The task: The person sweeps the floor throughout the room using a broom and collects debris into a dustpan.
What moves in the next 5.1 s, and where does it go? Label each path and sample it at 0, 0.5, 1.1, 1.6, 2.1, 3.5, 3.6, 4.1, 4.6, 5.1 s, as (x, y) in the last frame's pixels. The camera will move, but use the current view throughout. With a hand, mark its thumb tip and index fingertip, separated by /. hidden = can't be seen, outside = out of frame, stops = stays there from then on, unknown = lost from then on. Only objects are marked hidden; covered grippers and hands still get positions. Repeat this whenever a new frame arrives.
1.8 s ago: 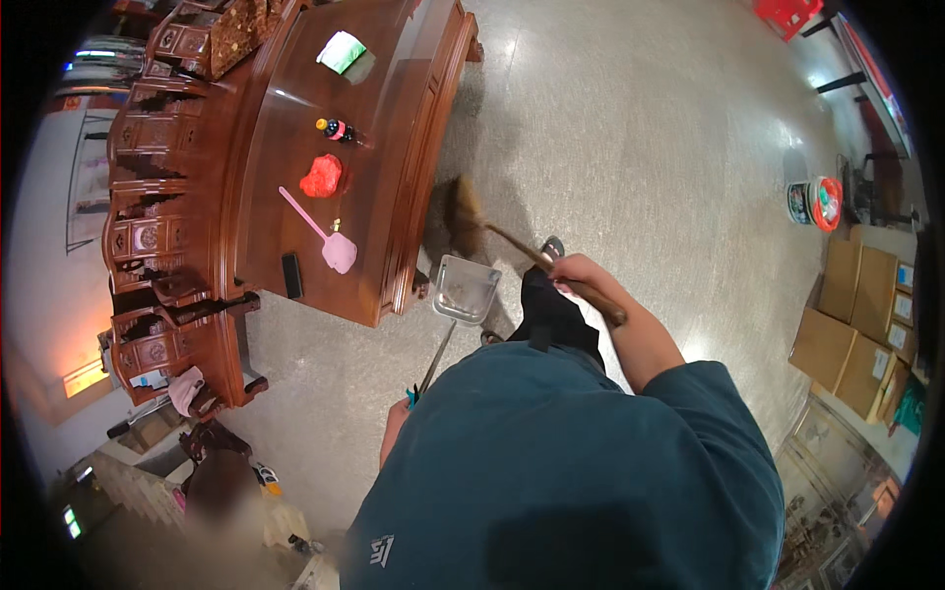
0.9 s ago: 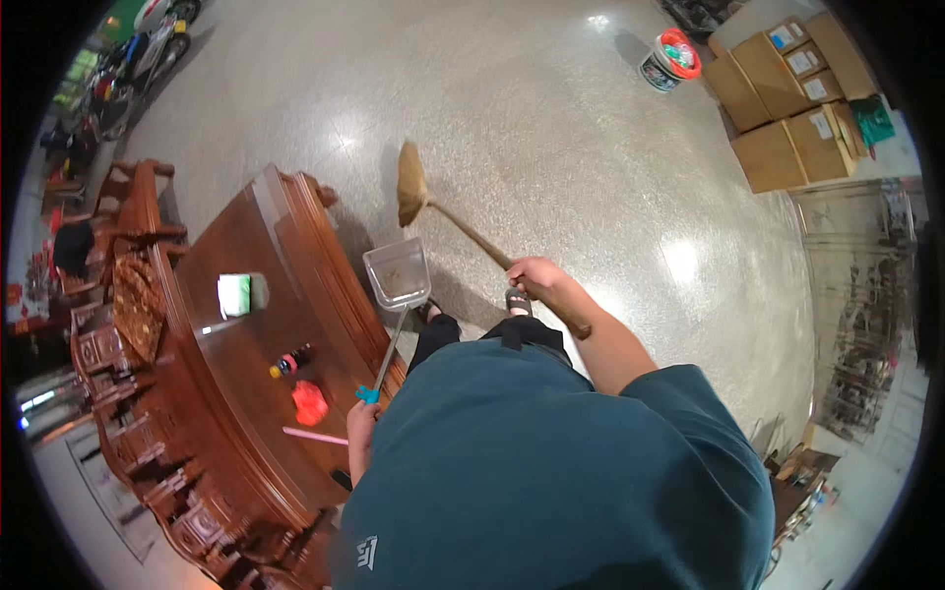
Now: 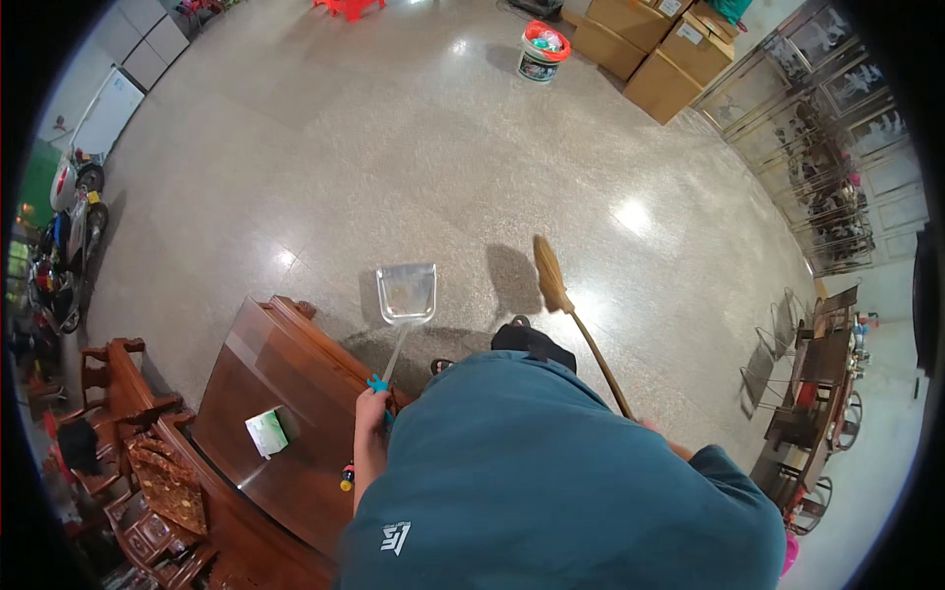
straw broom with wooden handle: (571, 311) (604, 373) (547, 157) (548, 127) (541, 145) (566, 90) (548, 75) (568, 42) (542, 53) (510, 55)
metal dustpan with long blue-grip handle: (408, 294) (428, 266) (432, 177) (420, 113) (426, 82) (444, 51) (449, 45) (457, 23) (454, 13) (446, 16)
left hand: (389, 390)/(391, 393) (399, 364)/(400, 371) (398, 259)/(397, 262) (386, 165)/(385, 166) (382, 121)/(381, 122) (400, 71)/(398, 71) (408, 63)/(406, 63) (417, 40)/(415, 39) (403, 19)/(401, 19) (404, 16)/(402, 19)
right hand: (629, 429)/(632, 434) (597, 371)/(598, 377) (576, 194)/(585, 195) (586, 202)/(586, 203) (556, 171)/(559, 172) (570, 111)/(570, 112) (565, 101)/(566, 102) (592, 70)/(592, 76) (538, 67)/(540, 73) (520, 70)/(529, 76)

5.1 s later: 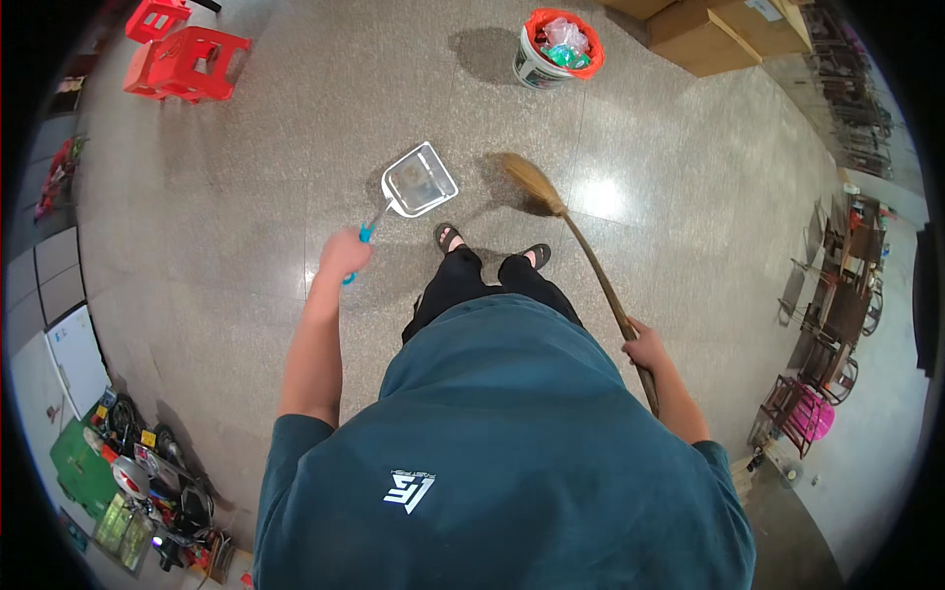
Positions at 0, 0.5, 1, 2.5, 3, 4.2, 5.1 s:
straw broom with wooden handle: (565, 217) (608, 254) (461, 193) (472, 49) (467, 4) (408, 55) outside
metal dustpan with long blue-grip handle: (419, 181) (421, 179) (402, 182) (389, 155) (370, 117) (352, 148) (323, 119)
left hand: (363, 248)/(360, 247) (365, 203)/(363, 200) (374, 191)/(374, 184) (329, 238)/(328, 237) (337, 206)/(335, 210) (338, 191)/(343, 207) (317, 182)/(314, 183)
right hand: (626, 347)/(627, 319) (611, 310)/(611, 313) (567, 302)/(558, 296) (558, 147)/(552, 125) (490, 40)/(493, 46) (474, 102)/(483, 104) (493, 27)/(497, 29)

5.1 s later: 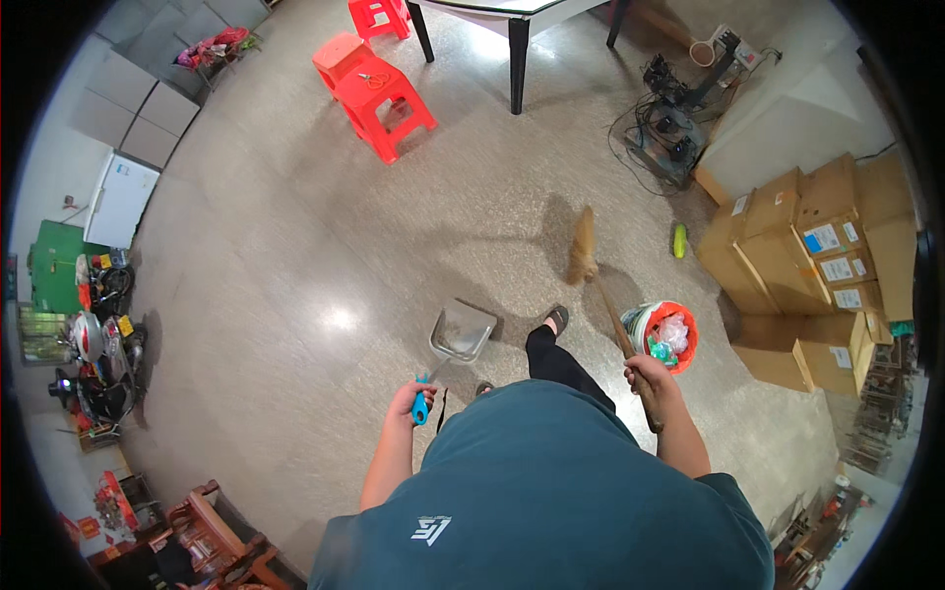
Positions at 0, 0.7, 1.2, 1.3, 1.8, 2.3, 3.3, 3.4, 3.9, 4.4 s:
straw broom with wooden handle: (596, 279) (543, 170) (476, 128) (478, 112) (447, 18) (458, 46) (476, 153) (482, 149) (530, 192) (579, 154)
metal dustpan with long blue-grip handle: (462, 332) (428, 211) (394, 154) (389, 143) (388, 103) (394, 94) (399, 108) (408, 113) (441, 124) (488, 121)
left hand: (429, 387)/(424, 377) (383, 278)/(382, 281) (354, 201)/(353, 203) (344, 195)/(342, 198) (335, 148)/(336, 150) (317, 129)/(322, 136) (314, 127)/(323, 126) (321, 123)/(329, 123) (339, 116)/(346, 119) (392, 86)/(399, 90)
right hand: (627, 364)/(629, 365) (605, 262)/(607, 263) (526, 168)/(532, 171) (523, 150)/(527, 152) (469, 54)/(470, 56) (490, 93)/(496, 103) (443, 246)/(437, 256) (457, 213)/(451, 218) (492, 264)/(492, 265) (523, 221)/(522, 222)

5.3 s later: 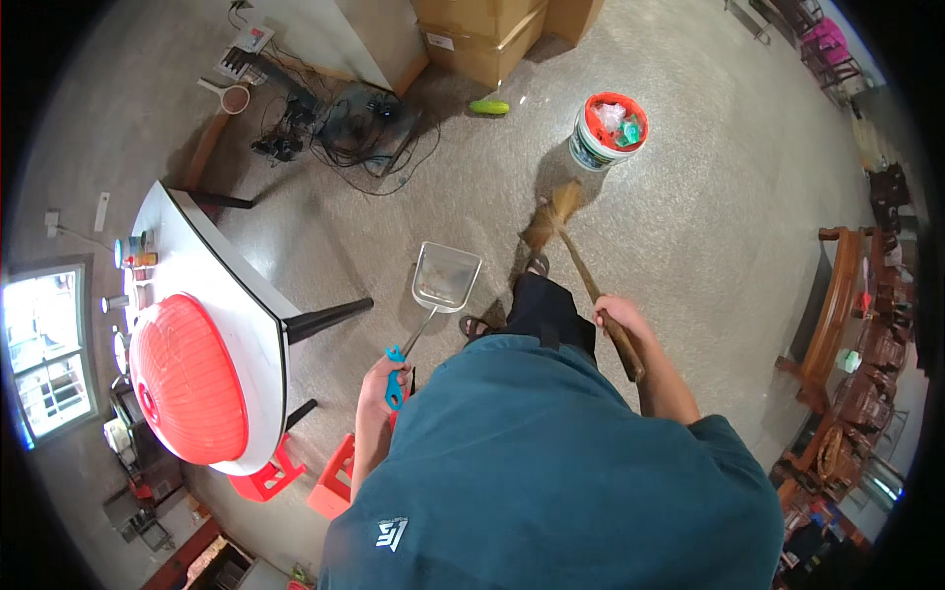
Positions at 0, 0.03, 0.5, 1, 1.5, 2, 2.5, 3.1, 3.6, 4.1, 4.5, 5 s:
straw broom with wooden handle: (561, 230) (555, 223) (481, 131) (558, 100) (560, 48) (554, 24) (573, 13) outside (552, 66) (542, 182) (589, 204) (646, 253)
metal dustpan with long blue-grip handle: (444, 279) (444, 273) (462, 202) (480, 143) (488, 105) (472, 76) (485, 57) (491, 58) (470, 75) (443, 98) (468, 130) (505, 175)
left hand: (399, 363)/(399, 362) (398, 359)/(398, 357) (398, 288)/(400, 286) (404, 220)/(405, 213) (399, 164)/(403, 158) (378, 126)/(383, 124) (396, 98)/(401, 100) (398, 94)/(401, 93) (365, 109)/(373, 107) (358, 115)/(367, 113) (381, 124)/(388, 122) (413, 157)/(416, 154)
right hand: (599, 307)/(599, 314) (595, 306)/(595, 312) (539, 194)/(542, 199) (614, 168)/(616, 174) (574, 107)/(576, 115) (582, 91)/(589, 96) (584, 56)/(583, 59) (584, 56)/(591, 62) (553, 145)/(548, 154) (525, 315)/(518, 324) (517, 347)/(515, 350) (599, 313)/(587, 316)

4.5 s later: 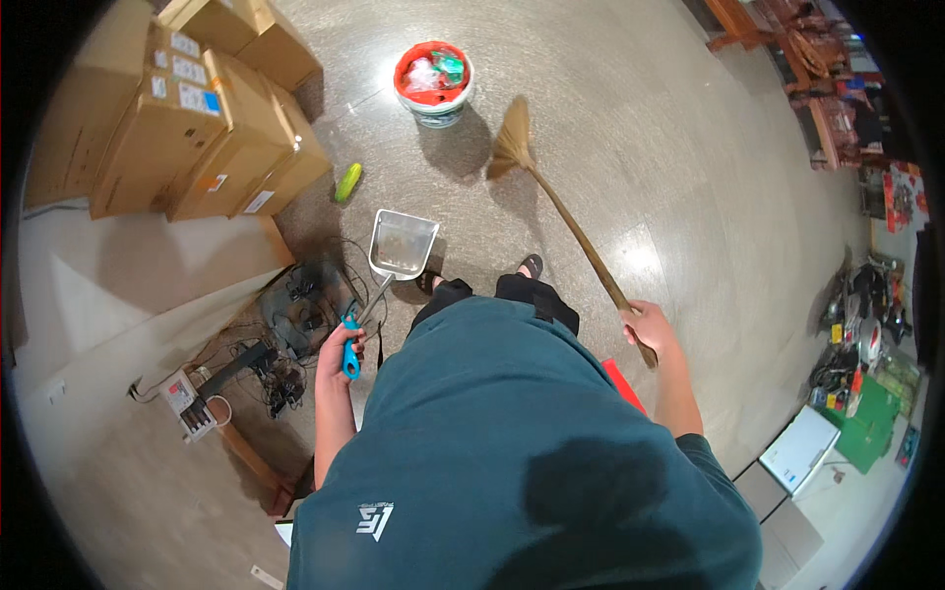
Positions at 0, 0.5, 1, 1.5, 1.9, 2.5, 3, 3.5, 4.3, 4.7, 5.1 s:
straw broom with wooden handle: (532, 168) (598, 141) (582, 224) (646, 221) (643, 259) (582, 245) (525, 229) (611, 238) (499, 207) (597, 232) (605, 245)
metal dustpan with long blue-grip handle: (402, 245) (468, 235) (491, 231) (498, 221) (489, 232) (482, 228) (473, 233) (448, 235) (442, 231) (451, 225) (377, 116)
left hand: (357, 330)/(354, 320) (413, 320)/(409, 313) (424, 300)/(422, 289) (451, 269)/(448, 268) (464, 265)/(461, 268) (471, 244)/(468, 248) (456, 249)/(454, 252) (415, 259)/(414, 266) (412, 248)/(423, 254) (378, 268)/(384, 270) (330, 284)/(348, 264)
right hand: (623, 313)/(622, 314) (623, 215)/(620, 228) (619, 339)/(612, 349) (661, 370)/(661, 368) (645, 303)/(645, 305) (616, 332)/(610, 327) (643, 374)/(631, 344) (616, 294)/(615, 293) (637, 330)/(621, 312) (622, 320)/(618, 321) (608, 343)/(609, 348)

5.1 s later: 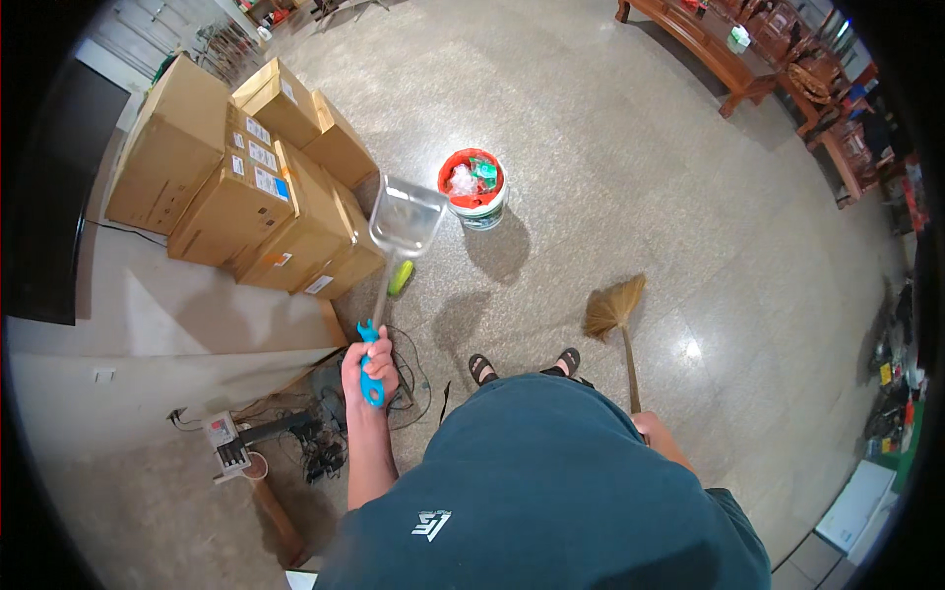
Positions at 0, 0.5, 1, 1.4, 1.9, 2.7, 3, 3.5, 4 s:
straw broom with wooden handle: (623, 327) (627, 331) (628, 333) (630, 338) (630, 339) (643, 349) (655, 325) (698, 311) (678, 352)
metal dustpan with long blue-grip handle: (406, 218) (423, 149) (452, 161) (447, 147) (444, 169) (570, 131) (619, 151) (660, 151) (722, 152)
left hand: (365, 345)/(381, 332) (449, 302)/(446, 294) (472, 318)/(469, 309) (464, 334)/(462, 320) (455, 338)/(454, 322) (483, 311)/(490, 292) (518, 265)/(531, 257) (612, 166)/(612, 171) (682, 128)/(686, 138)
right hand: (630, 421)/(631, 426) (626, 423)/(627, 428) (622, 430)/(622, 437) (614, 429)/(616, 435) (612, 417)/(613, 425) (624, 393)/(621, 396) (640, 393)/(638, 398) (656, 382)/(656, 388) (656, 386)/(649, 392)

